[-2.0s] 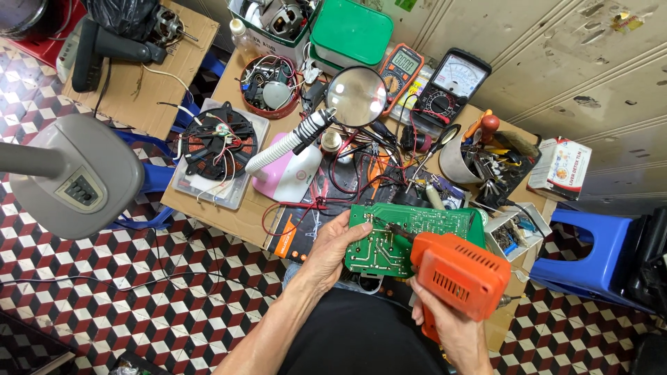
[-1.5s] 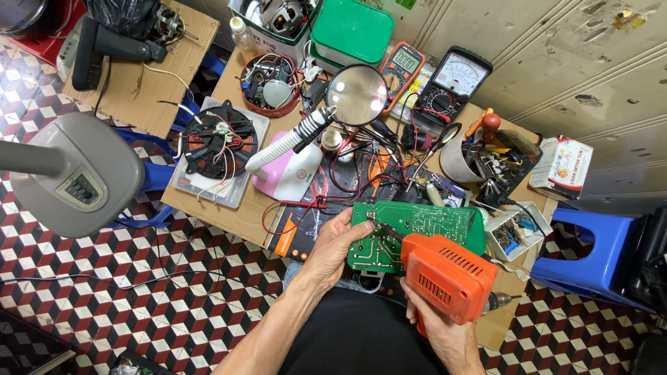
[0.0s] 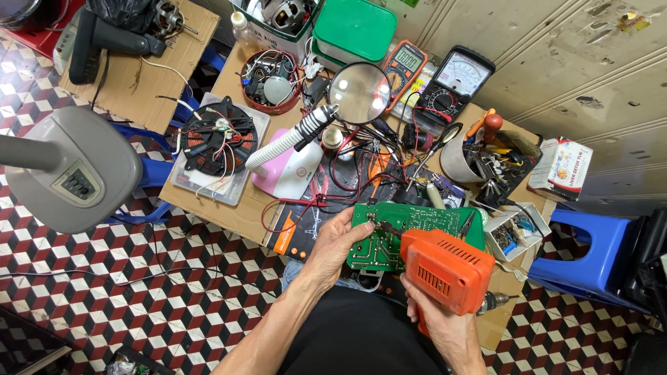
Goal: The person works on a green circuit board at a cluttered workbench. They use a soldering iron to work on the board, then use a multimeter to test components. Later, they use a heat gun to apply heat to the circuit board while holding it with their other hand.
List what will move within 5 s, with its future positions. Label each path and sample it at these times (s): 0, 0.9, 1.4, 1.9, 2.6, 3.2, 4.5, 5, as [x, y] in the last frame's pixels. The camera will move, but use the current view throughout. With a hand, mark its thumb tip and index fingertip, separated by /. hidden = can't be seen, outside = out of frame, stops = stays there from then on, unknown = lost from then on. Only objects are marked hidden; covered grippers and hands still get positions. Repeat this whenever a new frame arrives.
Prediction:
large green circuit board: [401, 237] [398, 237] [395, 237] [396, 236] [407, 237] [350, 226] [352, 244] [352, 243]
orange soldering gun: [445, 271] [454, 269] [446, 266] [444, 266] [582, 311] [556, 305] [505, 298] [500, 297]
left hand: [372, 226]/[376, 210] [372, 225]/[377, 210] [371, 224]/[376, 211] [370, 225]/[376, 211] [361, 226]/[367, 213] [300, 223]/[300, 206] [326, 234]/[327, 222] [327, 233]/[327, 225]
right hand: [408, 282]/[408, 286] [412, 279]/[412, 278] [408, 279]/[408, 281] [407, 281]/[408, 283] [534, 291]/[541, 286] [518, 289]/[522, 288] [469, 290]/[474, 284] [463, 287]/[469, 279]

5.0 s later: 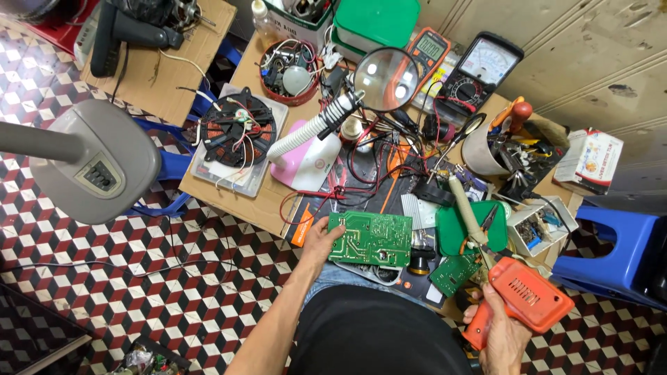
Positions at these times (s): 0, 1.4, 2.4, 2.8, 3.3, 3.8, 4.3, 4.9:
orange soldering gun: [526, 296] [548, 337] [548, 327] [555, 333] [555, 343] [536, 357] [528, 353] [543, 335]
blue solder spool: hidden hidden hidden hidden hidden [485, 177] [489, 182] [482, 210]
loose green plastic lid: [471, 228] [471, 228] [471, 228] [496, 202] [521, 206] [497, 205] [484, 198] [480, 213]
left hand: [344, 228]/[344, 219] [480, 197]/[487, 191] [515, 194]/[517, 189] [533, 171]/[533, 167] [513, 149]/[513, 144] [483, 187]/[477, 178] [483, 179]/[478, 180] [479, 196]/[479, 195]
right hand: [486, 285]/[493, 276] [520, 310]/[518, 309] [519, 303]/[508, 307] [525, 312]/[514, 312] [528, 320]/[522, 317] [507, 329]/[513, 329] [499, 326]/[506, 328] [509, 315]/[512, 310]

